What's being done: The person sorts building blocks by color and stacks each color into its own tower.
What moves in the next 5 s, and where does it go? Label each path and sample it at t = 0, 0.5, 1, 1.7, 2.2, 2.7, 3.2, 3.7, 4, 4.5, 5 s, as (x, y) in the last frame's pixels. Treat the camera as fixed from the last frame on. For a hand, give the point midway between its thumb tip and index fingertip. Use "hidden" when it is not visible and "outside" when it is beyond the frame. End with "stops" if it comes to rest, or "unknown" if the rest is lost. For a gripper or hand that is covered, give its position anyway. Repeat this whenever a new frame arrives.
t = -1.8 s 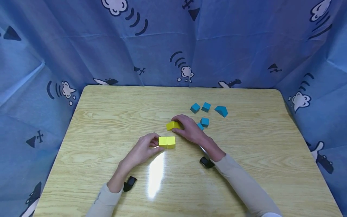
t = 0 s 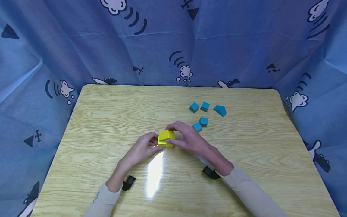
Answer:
blue cube: (197, 127) (197, 127) (197, 127) (197, 127) (197, 128) (199, 130) (200, 132) (200, 134) (201, 136) (200, 139) (199, 141)
left hand: (168, 144) (167, 146) (168, 145) (166, 143) (164, 141) (170, 137) (179, 138) (191, 141) (198, 145) (203, 147) (203, 145)
right hand: (172, 136) (171, 138) (171, 139) (191, 126) (198, 127) (200, 129) (201, 132) (204, 135) (204, 137) (204, 139) (205, 141)

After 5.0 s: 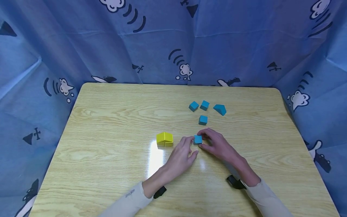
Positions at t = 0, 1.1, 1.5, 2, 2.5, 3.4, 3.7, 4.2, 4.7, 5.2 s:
blue cube: (203, 120) (203, 120) (203, 120) (203, 120) (204, 122) (207, 135) (206, 138) (205, 141) stops
right hand: (204, 140) (205, 140) (211, 127) (211, 119) (210, 122) (213, 135) (213, 139) (211, 142) stops

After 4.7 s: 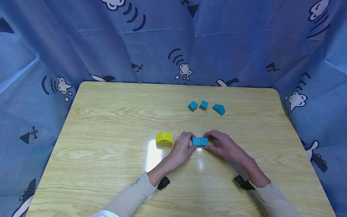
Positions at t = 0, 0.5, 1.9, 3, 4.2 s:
blue cube: (192, 106) (192, 106) (192, 106) (192, 106) (198, 113)
right hand: (210, 142) (209, 141) (207, 109) (198, 106) (204, 113)

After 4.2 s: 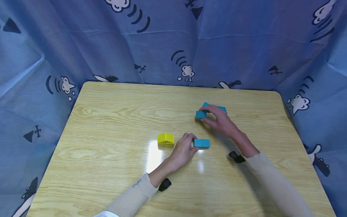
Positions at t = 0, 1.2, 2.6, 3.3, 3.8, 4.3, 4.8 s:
blue cube: (201, 115) (203, 133) (200, 141) stops
right hand: (206, 115) (209, 134) (206, 143) (209, 133) (214, 120) (213, 111) (211, 106)

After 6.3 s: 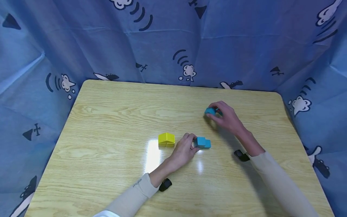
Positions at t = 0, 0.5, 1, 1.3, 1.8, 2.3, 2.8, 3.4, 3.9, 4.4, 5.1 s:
blue cube: (210, 112) (212, 118) (213, 128) (213, 133) (212, 139) (210, 141) stops
right hand: (214, 111) (218, 120) (220, 130) (220, 135) (218, 140) (216, 142) (216, 143) (218, 138) (222, 129) (226, 117) (228, 109)

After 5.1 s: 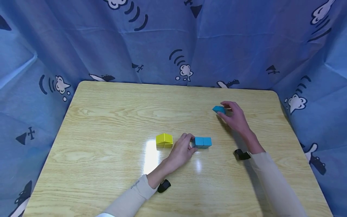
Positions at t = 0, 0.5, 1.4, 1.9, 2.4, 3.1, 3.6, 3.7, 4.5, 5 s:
blue triangular block: (220, 110) (219, 111) (219, 114) (217, 117) (215, 122) (209, 131) (205, 137) (205, 138) stops
right hand: (225, 108) (225, 110) (225, 114) (224, 119) (223, 124) (217, 132) (213, 137) (212, 138) stops

